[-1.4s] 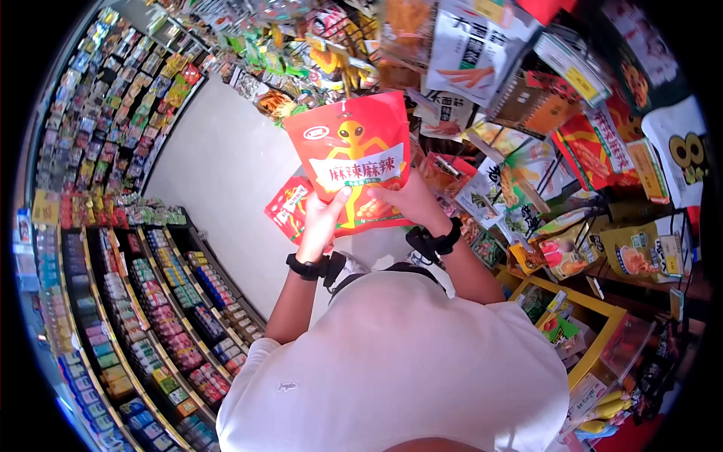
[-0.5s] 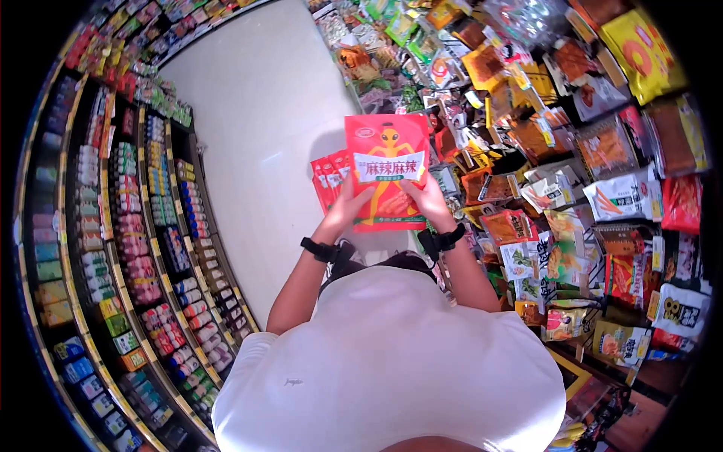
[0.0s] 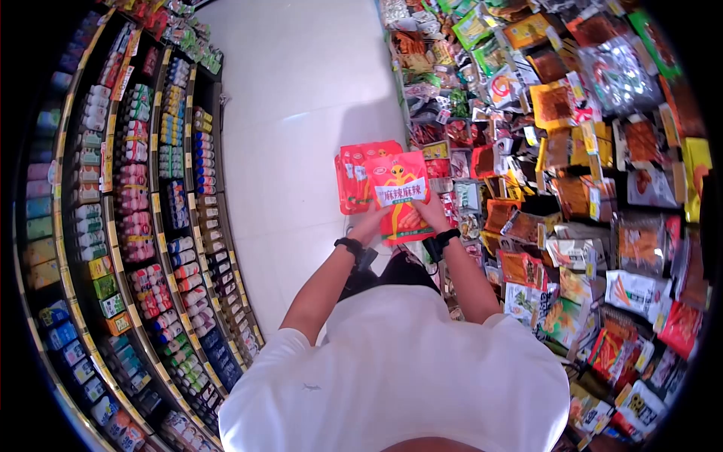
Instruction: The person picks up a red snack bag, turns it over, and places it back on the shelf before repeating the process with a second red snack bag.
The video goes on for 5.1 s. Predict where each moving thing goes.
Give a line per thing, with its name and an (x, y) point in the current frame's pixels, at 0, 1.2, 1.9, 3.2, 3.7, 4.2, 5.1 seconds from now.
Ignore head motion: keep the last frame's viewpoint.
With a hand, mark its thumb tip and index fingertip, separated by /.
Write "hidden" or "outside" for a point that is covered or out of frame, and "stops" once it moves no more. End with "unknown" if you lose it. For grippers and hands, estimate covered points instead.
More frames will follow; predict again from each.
red snack bag with yellow figure: (400, 195) (369, 171) (370, 167) (377, 175) stops
left hand: (390, 204)/(387, 195) (357, 180)/(349, 179) (342, 182)/(335, 182) (399, 196)/(414, 168) (547, 278)/(556, 250) (599, 343)/(601, 331) (617, 347)/(623, 337)
right hand: (412, 197)/(418, 187) (385, 178)/(389, 169) (395, 174)/(399, 168) (481, 232)/(491, 211) (556, 330)/(574, 322) (577, 380)/(585, 375) (603, 375)/(606, 376)

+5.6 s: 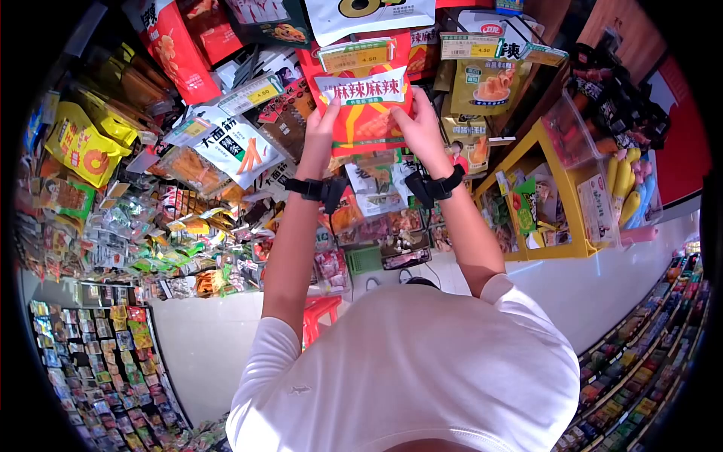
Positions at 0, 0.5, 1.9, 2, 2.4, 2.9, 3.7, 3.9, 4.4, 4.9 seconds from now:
red snack bag with yellow figure: (364, 95) (371, 113) (219, 270) (208, 287) (195, 344) (206, 391) (239, 373) (254, 363) (290, 347) (286, 346)
left hand: (335, 97)/(344, 93) (341, 119)/(350, 115) (209, 293)/(213, 280) (201, 308)/(205, 296) (195, 360)/(196, 349) (209, 409)/(207, 398) (242, 389)/(244, 384) (252, 379)/(257, 376) (288, 365)/(293, 357) (287, 365)/(293, 359)
right hand: (394, 105)/(398, 92) (406, 128)/(409, 112) (235, 255)/(231, 246) (219, 275)/(217, 266) (194, 331)/(195, 327) (200, 382)/(200, 378) (232, 363)/(234, 363) (248, 352)/(249, 346) (287, 335)/(287, 330) (282, 337)/(283, 332)

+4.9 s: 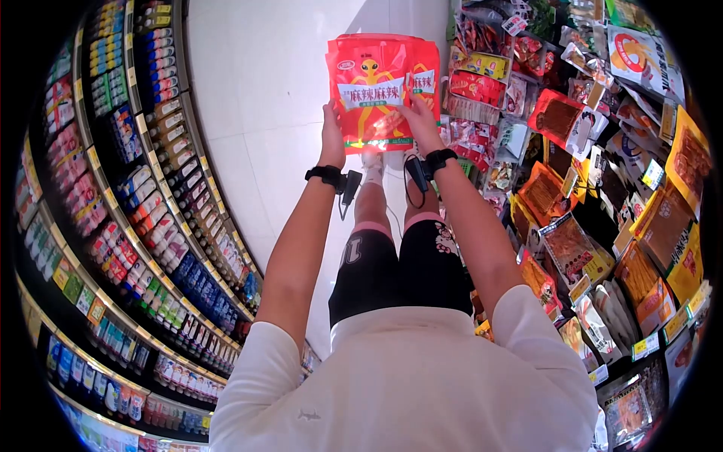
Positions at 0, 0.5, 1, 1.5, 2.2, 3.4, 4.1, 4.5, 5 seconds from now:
left hand: (325, 102)/(334, 97) (336, 92)/(338, 85) (321, 123)/(322, 119) (294, 164)/(312, 144) (358, 400)/(416, 317) outside/(546, 440) (580, 420)/(596, 405) (566, 426)/(572, 421) (560, 441)/(559, 435)
right hand: (397, 103)/(403, 92) (391, 102)/(402, 84) (406, 111)/(413, 100) (431, 151)/(434, 135) (542, 358)/(545, 321) (507, 447)/(520, 438) (544, 437)/(553, 429) (549, 431)/(550, 428) (532, 441)/(536, 436)

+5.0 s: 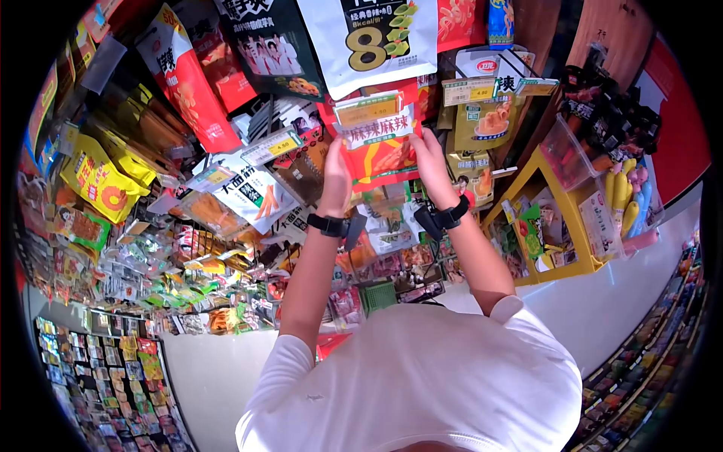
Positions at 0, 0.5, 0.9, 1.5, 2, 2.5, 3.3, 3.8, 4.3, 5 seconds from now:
red snack bag with yellow figure: (377, 132) (378, 162) (392, 180) (351, 233) (295, 272) (255, 337) (238, 392) (257, 387) (277, 388) (298, 383)
left hand: (337, 135)/(353, 126) (339, 172)/(348, 157) (349, 187)/(355, 169) (317, 253)/(325, 233) (266, 302)/(270, 277) (244, 369)/(246, 348) (239, 417)/(237, 402) (257, 409)/(255, 396) (276, 400)/(278, 396) (297, 392)/(298, 393)
right hand: (413, 132)/(407, 132) (423, 172)/(416, 162) (431, 183)/(428, 174) (390, 229)/(380, 213) (325, 257)/(316, 247) (268, 317)/(260, 312) (231, 372)/(233, 375) (245, 372)/(251, 369) (269, 374)/(274, 375) (295, 371)/(297, 369)

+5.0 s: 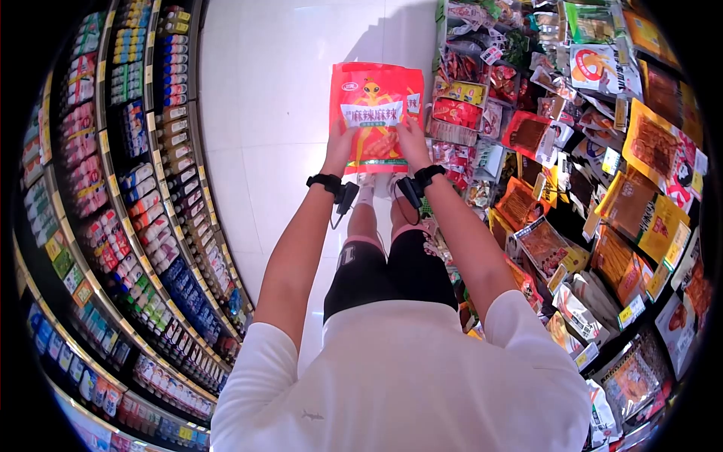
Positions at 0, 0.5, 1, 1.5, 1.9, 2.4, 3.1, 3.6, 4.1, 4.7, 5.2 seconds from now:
red snack bag with yellow figure: (372, 118) (364, 103) (364, 103) (370, 105) stops
left hand: (355, 122)/(349, 111) (347, 109)/(333, 97) (339, 119)/(325, 112) (312, 143)/(305, 133) unknown
right hand: (397, 119)/(398, 115) (387, 109)/(394, 100) (394, 116)/(402, 106) (439, 129)/(432, 117) (502, 197)/(478, 169) (523, 314)/(524, 281) (495, 424)/(507, 407) (464, 435)/(473, 421) (481, 437)/(491, 424) (483, 435)/(492, 420) (491, 443)/(501, 431)

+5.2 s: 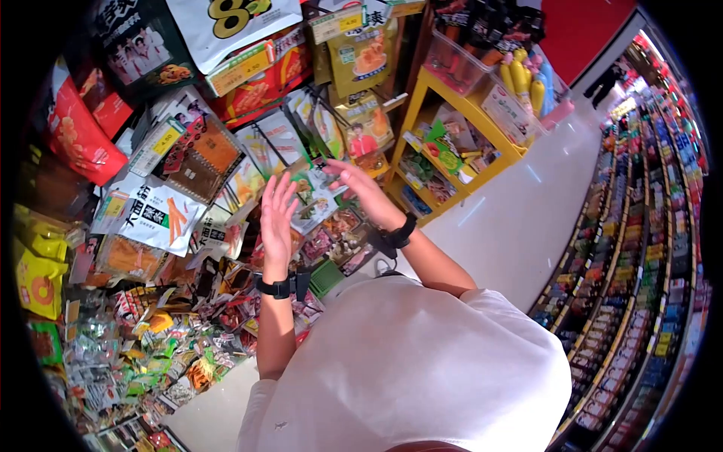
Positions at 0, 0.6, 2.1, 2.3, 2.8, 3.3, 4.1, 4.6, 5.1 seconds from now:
red snack bag with yellow figure: (249, 90) (250, 93) (250, 105) (256, 112) (288, 156) (296, 187) (358, 169) (380, 168) (389, 163)
left hand: (264, 201)/(275, 172) (215, 103)/(222, 93) (225, 114)/(220, 104) (226, 124)/(225, 111) (280, 160)/(263, 145) (289, 193)/(272, 184) (353, 171)/(344, 158) (374, 166)/(363, 152) (386, 159)/(376, 146)
right hand: (344, 169)/(328, 159) (292, 60)/(275, 66) (270, 84)/(276, 78) (279, 93)/(281, 96) (322, 136)/(318, 133) (320, 164)/(312, 161) (384, 160)/(376, 158) (409, 160)/(404, 160) (424, 160)/(418, 161)

